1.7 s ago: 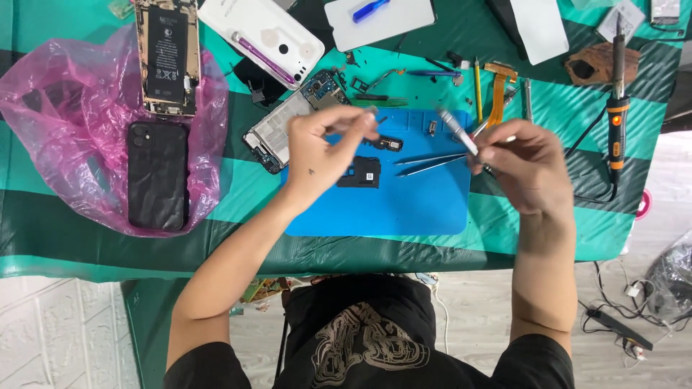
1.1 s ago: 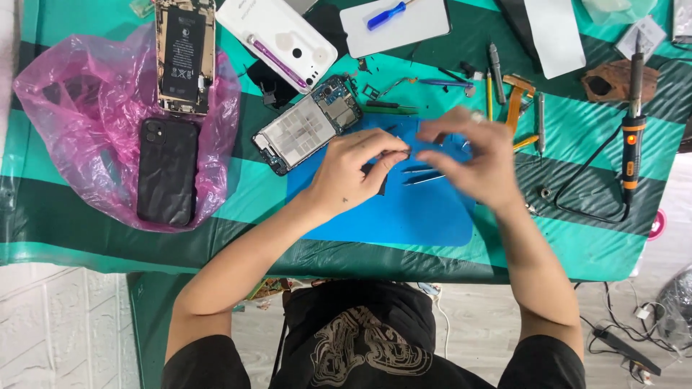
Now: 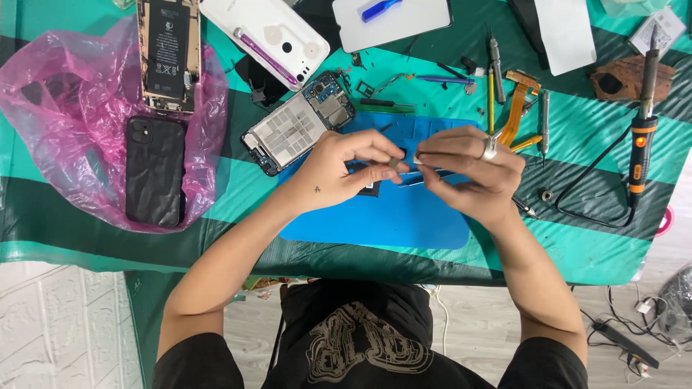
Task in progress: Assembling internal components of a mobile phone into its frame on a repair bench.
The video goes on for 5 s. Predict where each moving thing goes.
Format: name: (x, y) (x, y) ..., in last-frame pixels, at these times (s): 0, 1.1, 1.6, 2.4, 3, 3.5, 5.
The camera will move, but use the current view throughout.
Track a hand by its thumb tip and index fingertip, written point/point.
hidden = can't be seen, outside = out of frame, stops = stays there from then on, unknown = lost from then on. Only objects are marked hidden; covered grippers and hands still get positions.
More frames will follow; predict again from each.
left hand: (395, 168)/(402, 160) (395, 169)/(397, 162) (398, 172)/(402, 166) (397, 174)/(401, 172) (402, 180)/(403, 177) (403, 165)/(406, 144) (398, 157)/(408, 156)
right hand: (416, 160)/(420, 163) (410, 162)/(409, 174) (408, 163)/(407, 173) (401, 168)/(402, 179) (408, 171)/(405, 183) (406, 159)/(409, 148) (400, 161)/(396, 170)

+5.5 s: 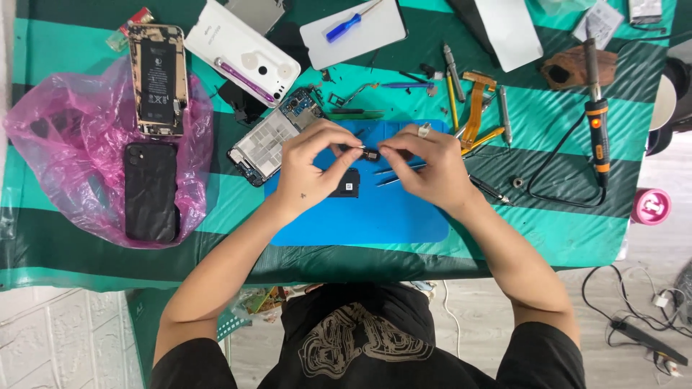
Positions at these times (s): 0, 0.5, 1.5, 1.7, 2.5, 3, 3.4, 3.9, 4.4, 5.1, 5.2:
small grey metal component: (362, 148) (387, 106) (425, 41) stops
narrow black speaker module: (368, 155) (368, 155) (368, 155) (365, 157) (351, 124) (352, 114) (359, 126) (366, 133) stops
metal tweezers: (402, 174) (402, 174) (402, 174) (402, 174) (402, 174) (411, 171) (422, 146) (409, 145) (409, 146) (416, 148) (415, 149)
left hand: (360, 147)/(363, 145) (359, 128)/(362, 130) (394, 101)/(390, 101) (370, 160)/(368, 142) (359, 132)/(355, 116) (354, 130)/(351, 110) (363, 144)/(364, 123) (372, 151)/(372, 130) (372, 146)/(373, 128) stops
right hand: (382, 148)/(379, 147) (481, 100)/(477, 100) (457, 133)/(471, 119) (431, 148)/(443, 133) (433, 153)/(436, 145) (399, 179)/(398, 168) (415, 147)/(412, 135) (400, 143)/(399, 136) (403, 145)/(402, 142) (401, 144)/(405, 135) (398, 143)/(401, 136)

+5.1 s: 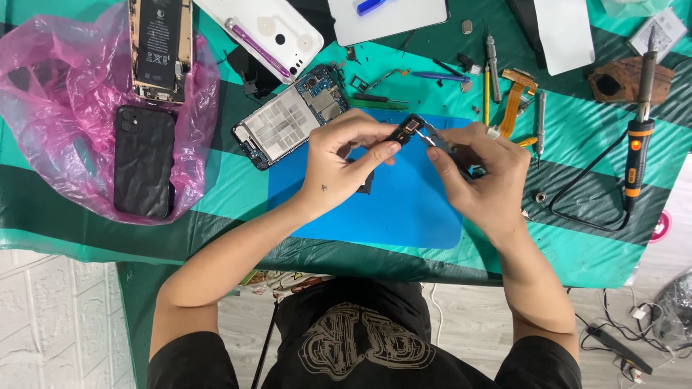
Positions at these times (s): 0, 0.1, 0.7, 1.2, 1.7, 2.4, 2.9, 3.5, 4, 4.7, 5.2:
metal tweezers: (447, 151) (446, 152) (443, 152) (446, 152) (437, 150) (434, 152) (446, 155) (433, 151) (428, 157) stops
right hand: (430, 145)/(436, 135) (427, 144)/(431, 136) (423, 142)/(423, 144) (425, 144)/(437, 130) (416, 150)/(433, 149) (418, 147)/(430, 138) (431, 144)/(442, 145) (420, 146)/(428, 139) (415, 145)/(426, 139) (415, 149)/(425, 143) (421, 148)/(429, 143)

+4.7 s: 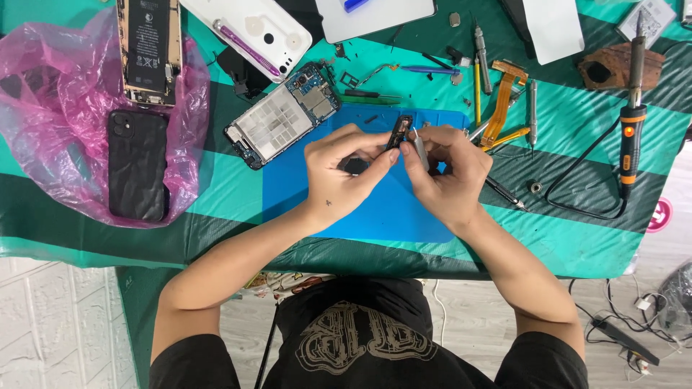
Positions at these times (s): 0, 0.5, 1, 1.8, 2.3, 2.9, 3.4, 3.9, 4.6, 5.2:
narrow black speaker module: (398, 134) (396, 133) (401, 136) (411, 148) (408, 158) (404, 150) (386, 131) (383, 129) (387, 135) (389, 135)
metal tweezers: (422, 153) (425, 152) (429, 150) (457, 150) (448, 158) (448, 148) (444, 140) (438, 154) (421, 159) (422, 161)
left hand: (395, 149)/(392, 131) (392, 143)/(392, 126) (396, 150)/(399, 135) (390, 151)/(412, 145) (381, 154)/(410, 163) (396, 158)/(403, 145) (381, 139)/(391, 122) (371, 142)/(376, 119) (383, 140)/(385, 129) (381, 140)/(386, 128)
right hand: (406, 143)/(416, 136) (411, 141)/(420, 136) (415, 138)/(423, 133) (415, 142)/(420, 134) (411, 151)/(415, 148) (417, 149)/(417, 147) (458, 135)/(414, 104) (424, 147)/(425, 133) (415, 151)/(412, 140) (414, 152)/(410, 142)

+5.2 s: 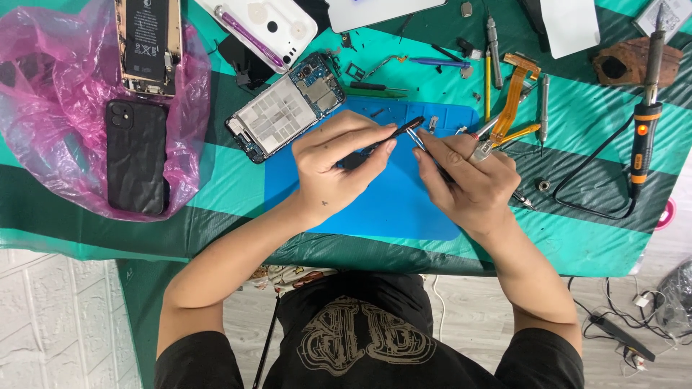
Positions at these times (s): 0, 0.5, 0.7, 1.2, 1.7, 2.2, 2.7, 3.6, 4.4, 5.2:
narrow black speaker module: (399, 131) (405, 126) (404, 129) (403, 130) (398, 131) (405, 136) (406, 132) (402, 156) (445, 91) (456, 104)
metal tweezers: (432, 158) (431, 155) (431, 157) (427, 160) (432, 167) (433, 165) (434, 163) (426, 188) stops
black motherboard cover with white label: (351, 162) (351, 162) (351, 162) (351, 162) (351, 162) (351, 162) (351, 162) (351, 162) (351, 168) (386, 152)
left hand: (391, 135)/(397, 123) (391, 134)/(399, 123) (393, 136)/(398, 124) (394, 138)/(396, 135) (387, 139)/(391, 124) (394, 144)/(398, 135) (391, 139)/(400, 129) (397, 149)/(397, 133) (343, 183)/(350, 153) (310, 100)/(325, 81)
right hand: (423, 148)/(420, 138) (421, 146)/(419, 137) (422, 150)/(420, 138) (417, 149)/(417, 143) (420, 154)/(421, 147) (423, 152)/(420, 145) (424, 149)/(421, 140) (428, 152)/(423, 132) (464, 105)/(464, 93) (481, 103)/(478, 111)

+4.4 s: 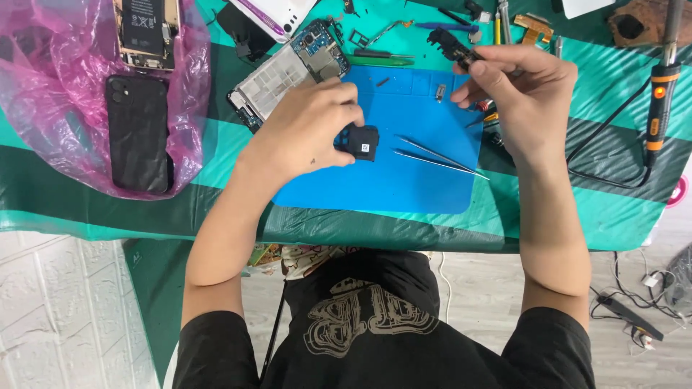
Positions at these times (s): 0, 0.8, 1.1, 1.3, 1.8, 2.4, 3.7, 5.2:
narrow black speaker module: (454, 50) (467, 63) (444, 126) (434, 122) (434, 122) (434, 122) (434, 122) hidden
black motherboard cover with white label: (356, 142) (393, 122) (393, 122) (393, 122) (398, 113) (395, 129) (440, 79) (415, 96)
open phone frame with blue circuit board: (287, 76) (287, 76) (290, 74) (290, 79) (335, 68) (353, 70) (348, 88) (424, 115)
left hand: (348, 157)/(355, 125) (313, 67)/(328, 46) (313, 98)/(284, 34) (314, 107)/(299, 36) (346, 62)/(348, 30) (381, 84)/(358, 41) (386, 92)/(348, 25) (390, 110)/(418, 45)
right hand: (474, 66)/(474, 53) (493, 62)/(489, 72) (465, 109)/(458, 100) (395, 151)/(412, 115) (393, 129)/(393, 123) (380, 157)/(392, 120) (430, 102)/(452, 50) (391, 118)/(424, 69)

